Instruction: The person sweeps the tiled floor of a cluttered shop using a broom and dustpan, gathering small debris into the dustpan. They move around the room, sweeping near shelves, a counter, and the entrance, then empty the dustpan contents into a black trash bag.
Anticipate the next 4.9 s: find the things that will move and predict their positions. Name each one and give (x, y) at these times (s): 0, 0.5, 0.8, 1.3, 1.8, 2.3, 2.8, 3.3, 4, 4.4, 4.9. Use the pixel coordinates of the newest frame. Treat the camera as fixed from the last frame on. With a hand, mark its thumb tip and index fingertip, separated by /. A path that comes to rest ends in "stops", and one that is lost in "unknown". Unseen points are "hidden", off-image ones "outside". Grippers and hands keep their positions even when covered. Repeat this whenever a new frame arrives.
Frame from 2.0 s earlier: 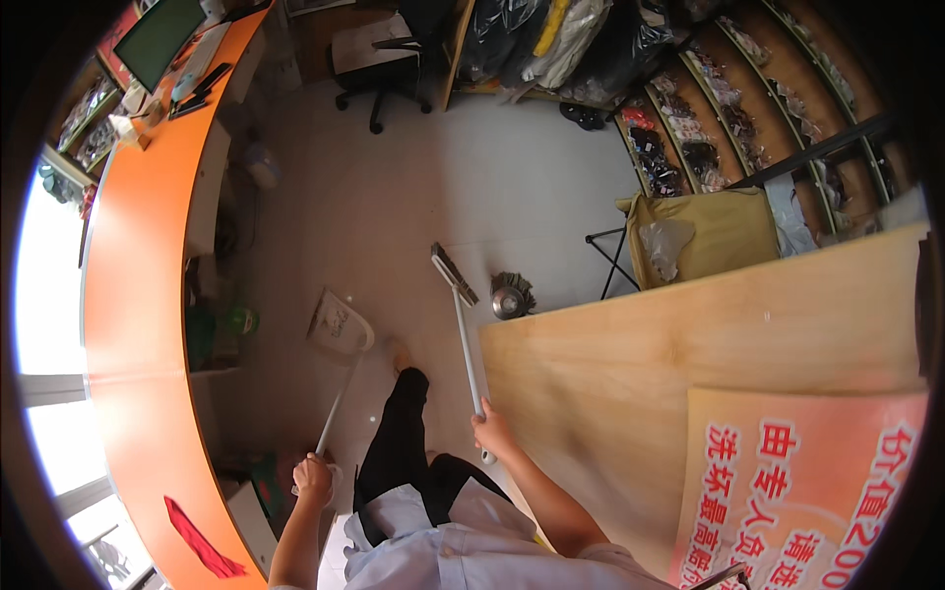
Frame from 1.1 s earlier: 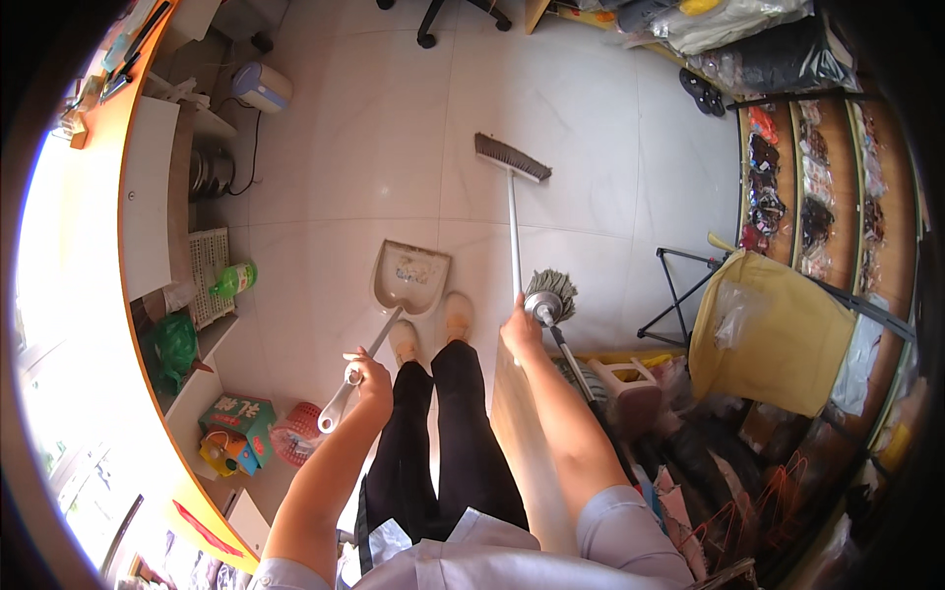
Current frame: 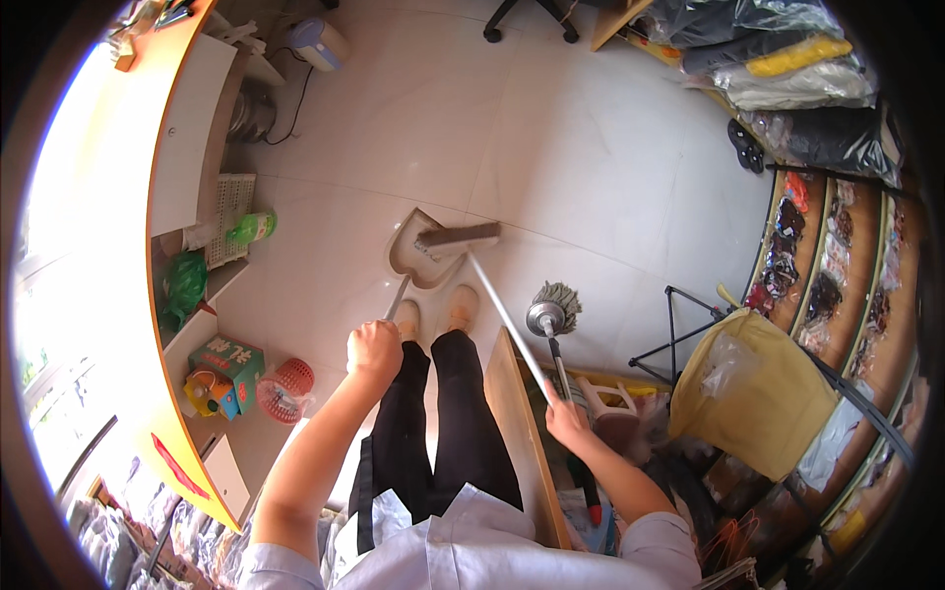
broom with white handle: (489, 288) (530, 241) (512, 282) (399, 359) (355, 407) (327, 415) (311, 411) (293, 395) (279, 415) (287, 504) (336, 567)
beige long-handled dustpan: (422, 255) (411, 263) (363, 322) (287, 442) (256, 452) (256, 468) (252, 459) (247, 473) (244, 499) (313, 554) (349, 564)
left hand: (385, 338)/(383, 340) (368, 366)/(361, 368) (338, 446)/(336, 447) (346, 550)/(352, 553) (360, 517)/(366, 514) (363, 516)/(365, 514) (362, 525)/(366, 521) (353, 520)/(350, 520) (353, 561)/(355, 558) (361, 566)/(364, 567) (358, 561)/(359, 554)
right hand: (551, 409)/(550, 379) (570, 373)/(573, 344) (527, 376)/(535, 350) (455, 417)/(459, 386) (407, 447)/(412, 414) (380, 450)/(378, 419) (364, 447)/(363, 415) (338, 421)/(337, 389) (317, 435)/(316, 405) (300, 521)/(298, 486) (347, 571)/(345, 556)

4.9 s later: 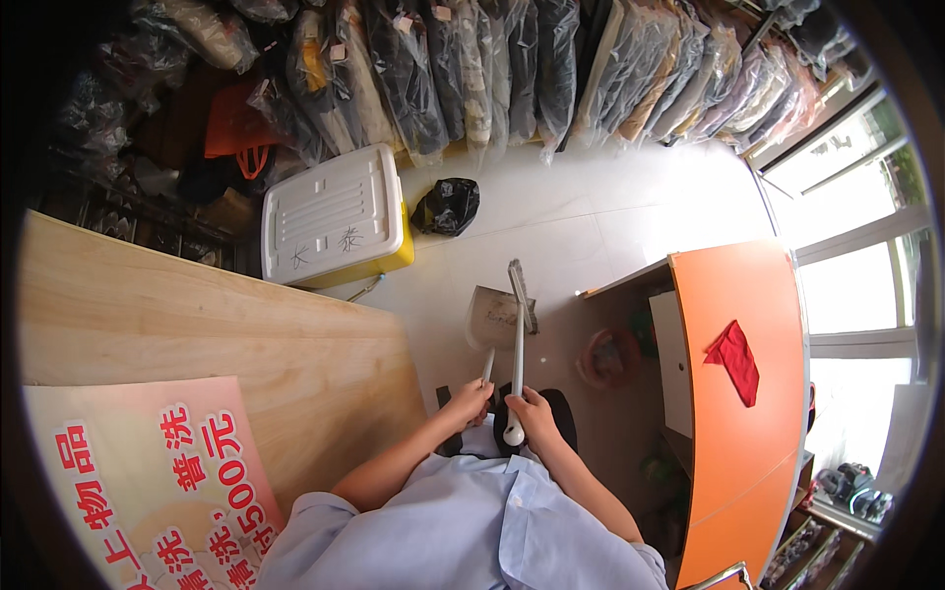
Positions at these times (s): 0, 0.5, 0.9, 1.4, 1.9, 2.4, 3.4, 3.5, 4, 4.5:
broom with white handle: (520, 332) (493, 278) (493, 252) (451, 257) (414, 259) (387, 274) (342, 287) (331, 290) (346, 318) (329, 319)
beige long-handled dustpan: (498, 320) (484, 245) (473, 212) (419, 234) (387, 258) (359, 269) (316, 285) (300, 291) (326, 321) (313, 313)
left hand: (493, 380)/(495, 392) (488, 306)/(502, 319) (510, 283)/(512, 286) (436, 267)/(438, 273) (267, 288)/(261, 275) (205, 309)/(201, 314) (208, 337)/(195, 334) (209, 339)/(195, 335) (212, 340)/(193, 334) (210, 338)/(188, 329)
right hand: (509, 397)/(514, 389) (495, 308)/(496, 317) (491, 272)/(488, 299) (453, 278)/(459, 289) (418, 298)/(433, 276) (386, 305)/(392, 284) (343, 309)/(349, 297) (341, 307)/(342, 293) (347, 336)/(362, 328) (333, 301)/(341, 306)

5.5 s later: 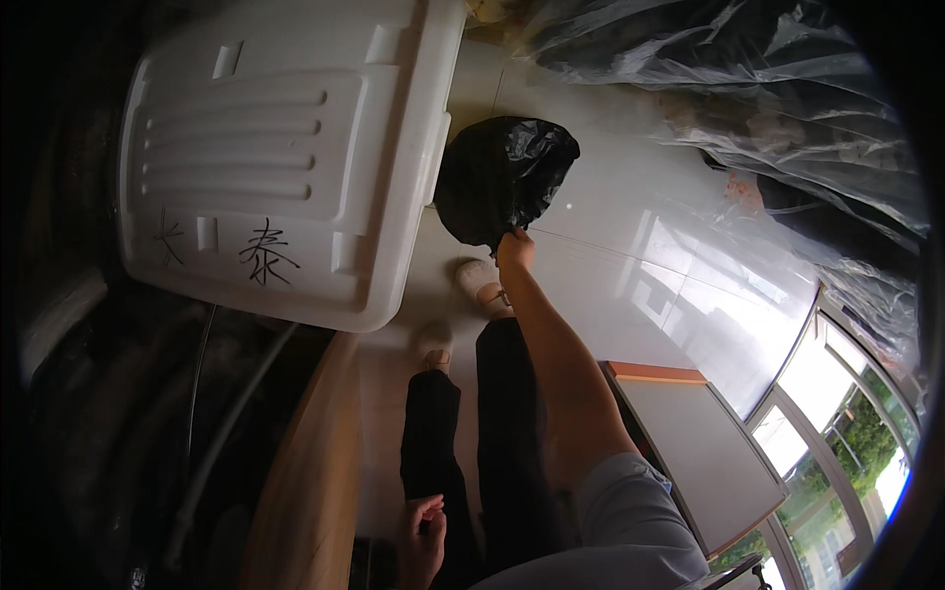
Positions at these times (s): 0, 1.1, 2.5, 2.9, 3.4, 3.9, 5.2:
black trash bag: (503, 178) (559, 537) (593, 454) (604, 467) (592, 447) (580, 464) (565, 468)
left hand: (441, 514)/(437, 501) (497, 526)/(500, 509) (574, 465)/(574, 458) (580, 471)/(579, 468) (601, 415)/(597, 416) (548, 456)/(552, 450) (531, 448)/(534, 452)
right hand: (506, 240)/(502, 234) (581, 546)/(586, 540) (572, 445)/(578, 436) (598, 460)/(602, 456) (609, 448)/(607, 448) (589, 479)/(585, 472) (567, 492)/(563, 485)

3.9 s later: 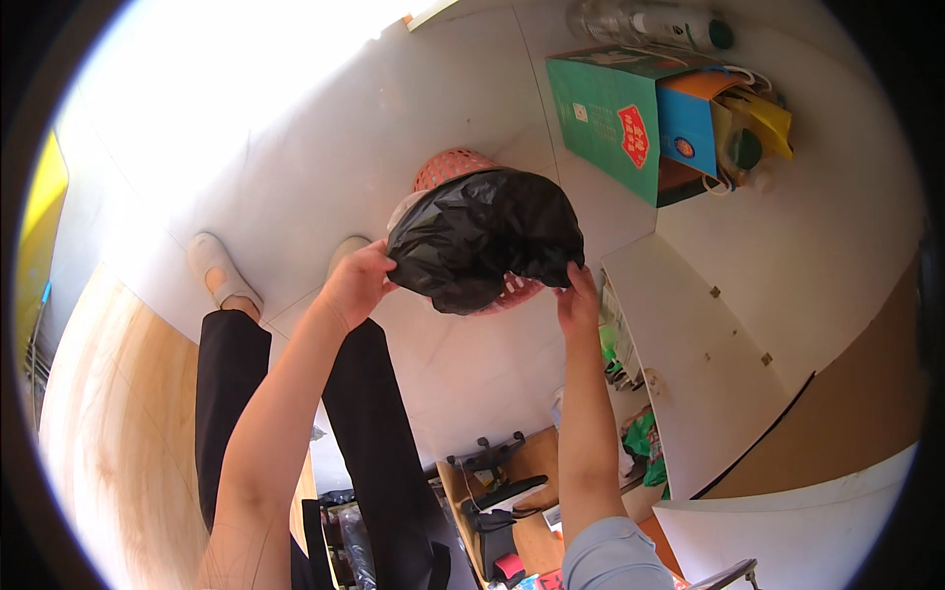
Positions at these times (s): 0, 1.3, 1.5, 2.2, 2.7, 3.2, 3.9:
black trash bag: (484, 239) (474, 264) (480, 263) (477, 246) (484, 256) (487, 252) (508, 255)
green plastic bottle with yellow cap: hidden hidden hidden hidden hidden (675, 194) (521, 286)
left hand: (390, 258)/(406, 242) (374, 263)/(396, 265) (392, 299)/(403, 279) (381, 239)/(379, 233) (398, 284)/(401, 278) (412, 288)/(415, 281) (419, 282)/(413, 286)
right hand: (582, 266)/(572, 254) (562, 308)/(545, 297) (568, 307)/(555, 291) (556, 246)/(550, 242) (677, 196)/(682, 190) (668, 185)/(682, 188) (517, 304)/(532, 308)

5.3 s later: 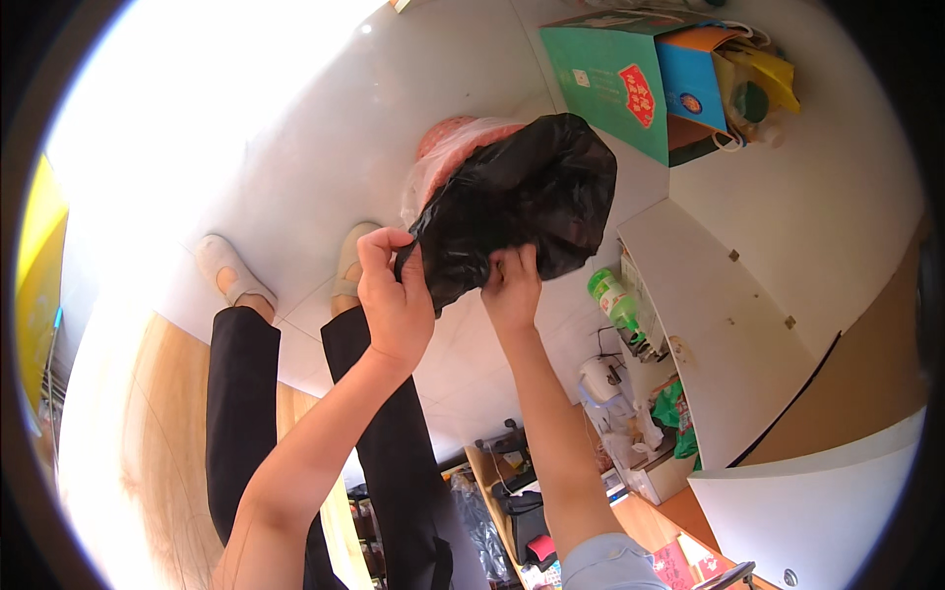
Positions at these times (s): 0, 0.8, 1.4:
green plastic bottle with yellow cap: hidden (572, 225) (617, 261)
left hand: (411, 254)/(404, 244) (396, 213)/(417, 149) (397, 214)/(410, 168)
right hand: (497, 261)/(497, 260) (589, 283)/(596, 285) (647, 315)/(656, 320)

